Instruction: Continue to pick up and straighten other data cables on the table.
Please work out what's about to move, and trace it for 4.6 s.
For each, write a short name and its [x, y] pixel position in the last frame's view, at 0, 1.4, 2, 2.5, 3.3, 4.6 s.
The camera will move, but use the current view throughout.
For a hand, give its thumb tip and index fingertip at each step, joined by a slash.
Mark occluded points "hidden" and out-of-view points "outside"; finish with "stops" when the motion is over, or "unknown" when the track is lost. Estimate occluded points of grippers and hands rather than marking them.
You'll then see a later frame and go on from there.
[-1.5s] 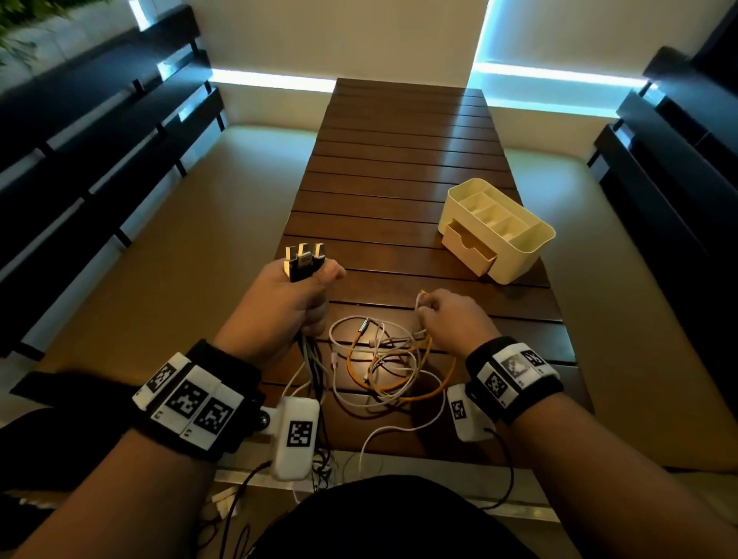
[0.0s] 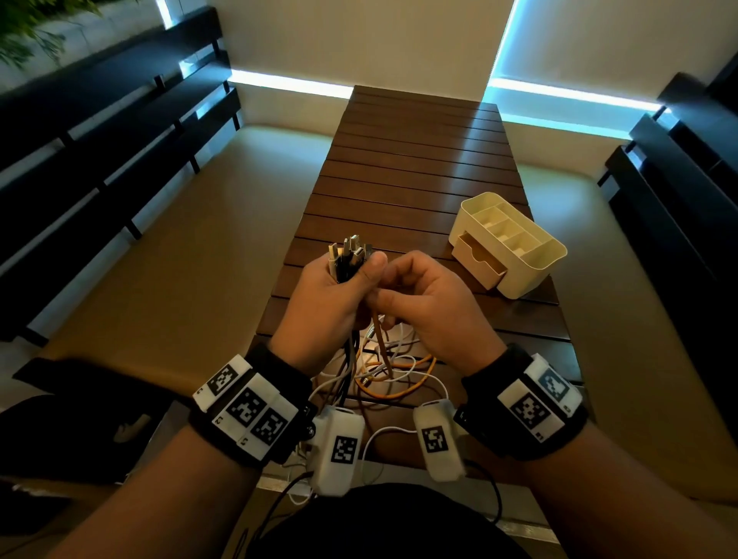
bundle of data cables: [346, 264] [323, 281] [302, 278] [335, 297] [294, 285] [339, 289]
orange data cable: [390, 371] [374, 366] [396, 335] [382, 363] [393, 336] [380, 338]
left hand: [382, 253]/[380, 281] [362, 296]/[357, 295] [350, 297]/[337, 304] [358, 309]/[354, 292] [322, 294]/[322, 287] [364, 297]/[356, 294]
right hand: [371, 295]/[379, 281] [377, 304]/[375, 314] [404, 300]/[400, 316] [387, 330]/[397, 341] [405, 291]/[406, 301] [382, 293]/[378, 291]

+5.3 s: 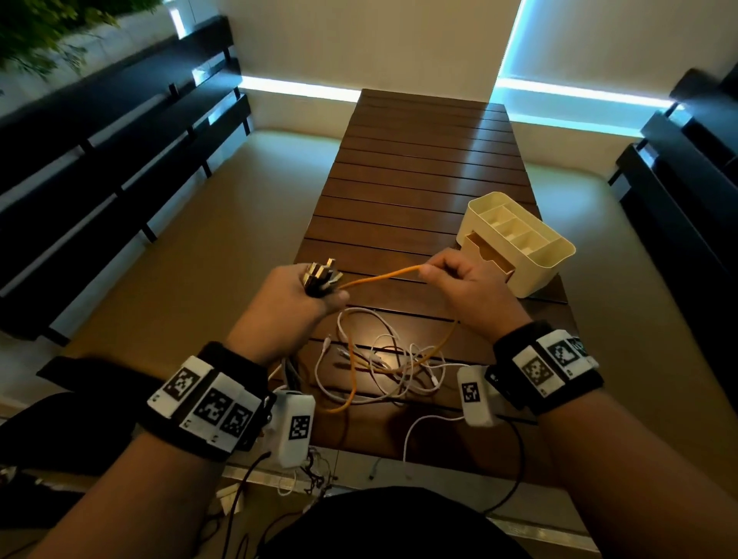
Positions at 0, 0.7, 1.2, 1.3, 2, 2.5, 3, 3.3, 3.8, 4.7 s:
bundle of data cables: [319, 280] [290, 241] [340, 274] [353, 278] [305, 281] [297, 338] [298, 320] [304, 330] [296, 324] [295, 326]
orange data cable: [392, 317] [368, 303] [365, 344] [370, 355] [362, 361] [333, 434] [319, 481] [286, 433] [301, 441] [300, 442]
pale pinkish-gray data cable: [357, 357] [357, 357] [357, 357] [357, 357] [357, 357] [357, 357] [357, 357] [357, 357] [386, 346] [382, 339]
thin white data cable: [409, 369] [409, 369] [409, 369] [409, 369] [409, 369] [409, 369] [409, 369] [410, 361] [427, 330] [421, 316]
left hand: [346, 292]/[342, 290] [329, 243]/[316, 257] [365, 281]/[361, 279] [381, 285]/[369, 292] [335, 296]/[318, 310] [332, 354]/[313, 369] [328, 333]/[318, 344] [335, 341]/[322, 355] [328, 336]/[315, 347] [327, 334]/[318, 346]
right hand: [421, 265]/[420, 277] [420, 273]/[410, 284] [397, 272]/[392, 275] [390, 272]/[384, 274] [369, 370]/[363, 390] [358, 375]/[353, 387] [367, 415]/[361, 418] [411, 361]/[425, 361] [448, 291]/[444, 293] [417, 354]/[412, 348]

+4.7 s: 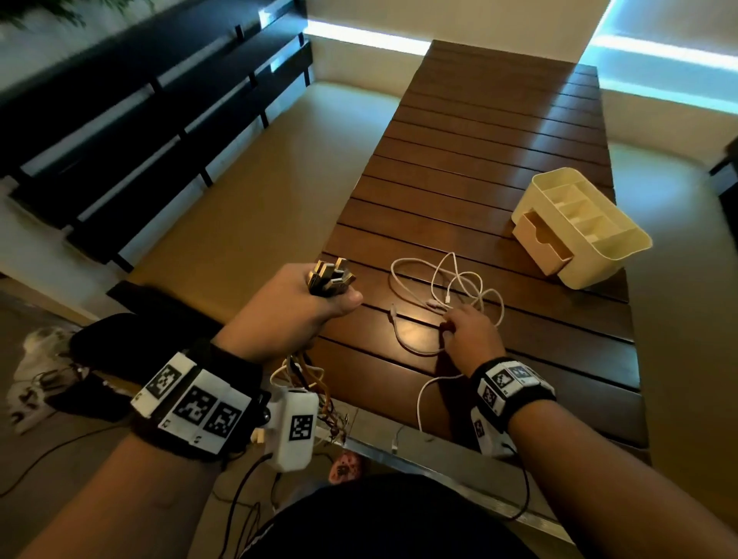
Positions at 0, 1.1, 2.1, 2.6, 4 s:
bundle of data cables: [329, 280] [358, 251] [340, 254] [351, 242] [383, 230]
orange data cable: [321, 392] hidden hidden hidden [380, 331]
left hand: [360, 294]/[349, 304] [384, 264]/[373, 273] [366, 267]/[355, 276] [377, 256]/[370, 262] [424, 234]/[414, 241]
right hand: [449, 329]/[444, 323] [458, 315]/[460, 315] [439, 331]/[441, 323] [425, 331]/[426, 326] [423, 235]/[416, 235]

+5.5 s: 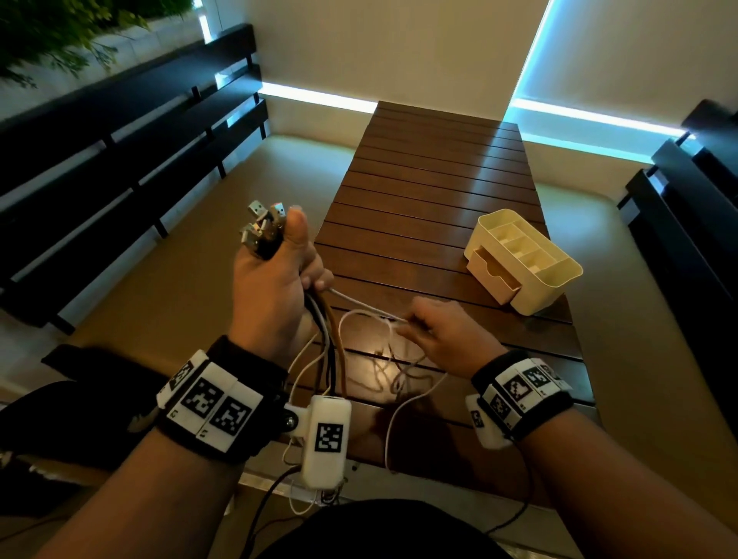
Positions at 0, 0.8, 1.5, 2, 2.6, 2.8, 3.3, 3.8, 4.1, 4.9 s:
bundle of data cables: [266, 234] [293, 240] [328, 268] [319, 270] [357, 286] [330, 265] [360, 280] [302, 269] [320, 266] [291, 279]
pale pinkish-gray data cable: [381, 323] [364, 333] [395, 281] [394, 312] [388, 293] [391, 266] [387, 285] [385, 260] [374, 281] [375, 239]
thin white data cable: [404, 375] [404, 375] [404, 375] [404, 375] [404, 375] [404, 375] [404, 375] [404, 375] [404, 375] [445, 338]
left hand: [299, 213]/[297, 243] [338, 234]/[322, 243] [364, 285]/[354, 288] [349, 281]/[346, 276] [385, 303]/[378, 306] [362, 276]/[355, 282] [385, 290]/[373, 290] [335, 276]/[331, 279] [347, 271]/[344, 254] [318, 289]/[317, 283]
right hand: [398, 325]/[403, 331] [361, 346]/[361, 348] [402, 281]/[403, 290] [412, 293]/[413, 296] [393, 280]/[388, 279] [407, 275]/[401, 282] [395, 280]/[393, 280] [421, 269]/[415, 274] [400, 287]/[400, 292] [425, 246]/[423, 251]

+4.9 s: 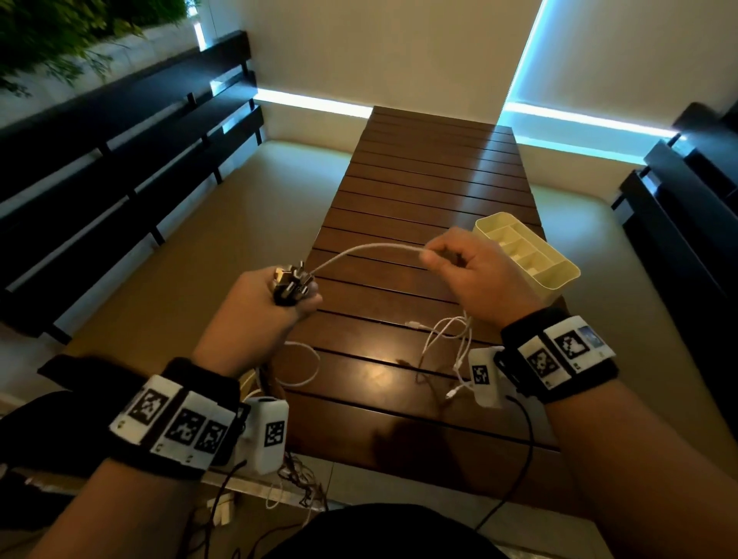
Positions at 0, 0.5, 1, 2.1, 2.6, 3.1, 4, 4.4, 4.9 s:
bundle of data cables: [292, 286] [332, 281] [286, 269] [348, 267] [419, 292] [389, 310] [331, 288] [344, 279] [405, 270]
orange data cable: hidden hidden hidden hidden [407, 389] [392, 397] [361, 414] [368, 404] hidden
pale pinkish-gray data cable: [375, 246] [387, 288] [372, 259] [380, 393] [380, 395] [385, 392] hidden hidden hidden
thin white data cable: [447, 343] [410, 384] [469, 343] [469, 343] [469, 343] [469, 343] [473, 332] [489, 342] [439, 311]
left hand: [319, 295]/[318, 290] [363, 288]/[357, 295] [321, 277]/[319, 280] [377, 278]/[380, 275] [460, 302]/[453, 300] [420, 313]/[416, 315] [345, 294]/[355, 312] [359, 287]/[368, 302] [427, 275]/[439, 287]
right hand: [425, 251]/[423, 256] [408, 292]/[405, 301] [465, 332]/[464, 316] [393, 420]/[385, 437] [390, 414]/[392, 357] [371, 416]/[372, 433] [417, 358]/[425, 355] [415, 344]/[411, 337] [433, 260]/[432, 240]

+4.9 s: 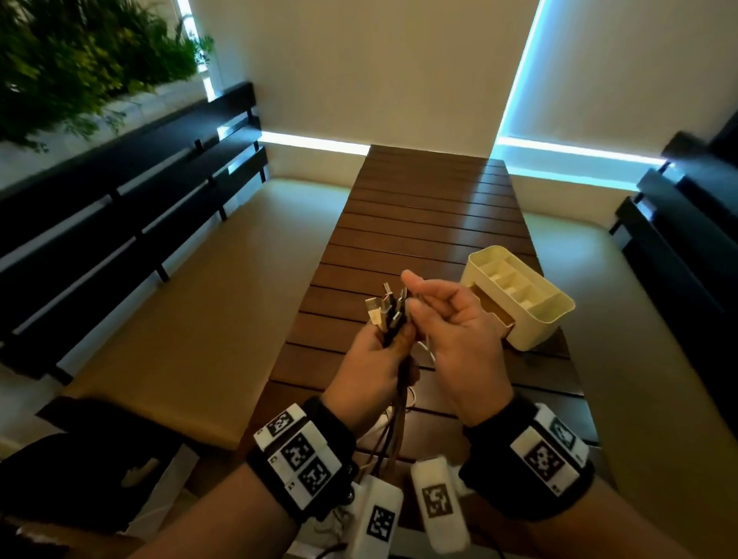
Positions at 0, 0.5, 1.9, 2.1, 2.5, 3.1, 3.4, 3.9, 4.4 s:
bundle of data cables: [390, 316] [377, 311] [302, 324] [300, 336] [368, 341] [318, 313] [323, 338] [395, 340] [316, 312]
thin white data cable: [417, 363] [399, 384] [418, 363] [420, 370] [401, 381] [409, 343] [410, 353] [418, 370] [420, 335]
left hand: [412, 321]/[424, 331] [394, 322]/[411, 325] [339, 338]/[337, 339] [321, 348]/[324, 351] [389, 355]/[388, 361] [345, 333]/[338, 346] [336, 354]/[333, 362] [412, 356]/[405, 373] [332, 322]/[330, 341]
right hand: [416, 306]/[414, 288] [419, 315]/[422, 293] [427, 351]/[422, 359] [429, 358]/[427, 368] [391, 368]/[392, 376] [427, 346]/[427, 351] [440, 353]/[439, 359] [417, 348]/[418, 353] [483, 333]/[478, 341]

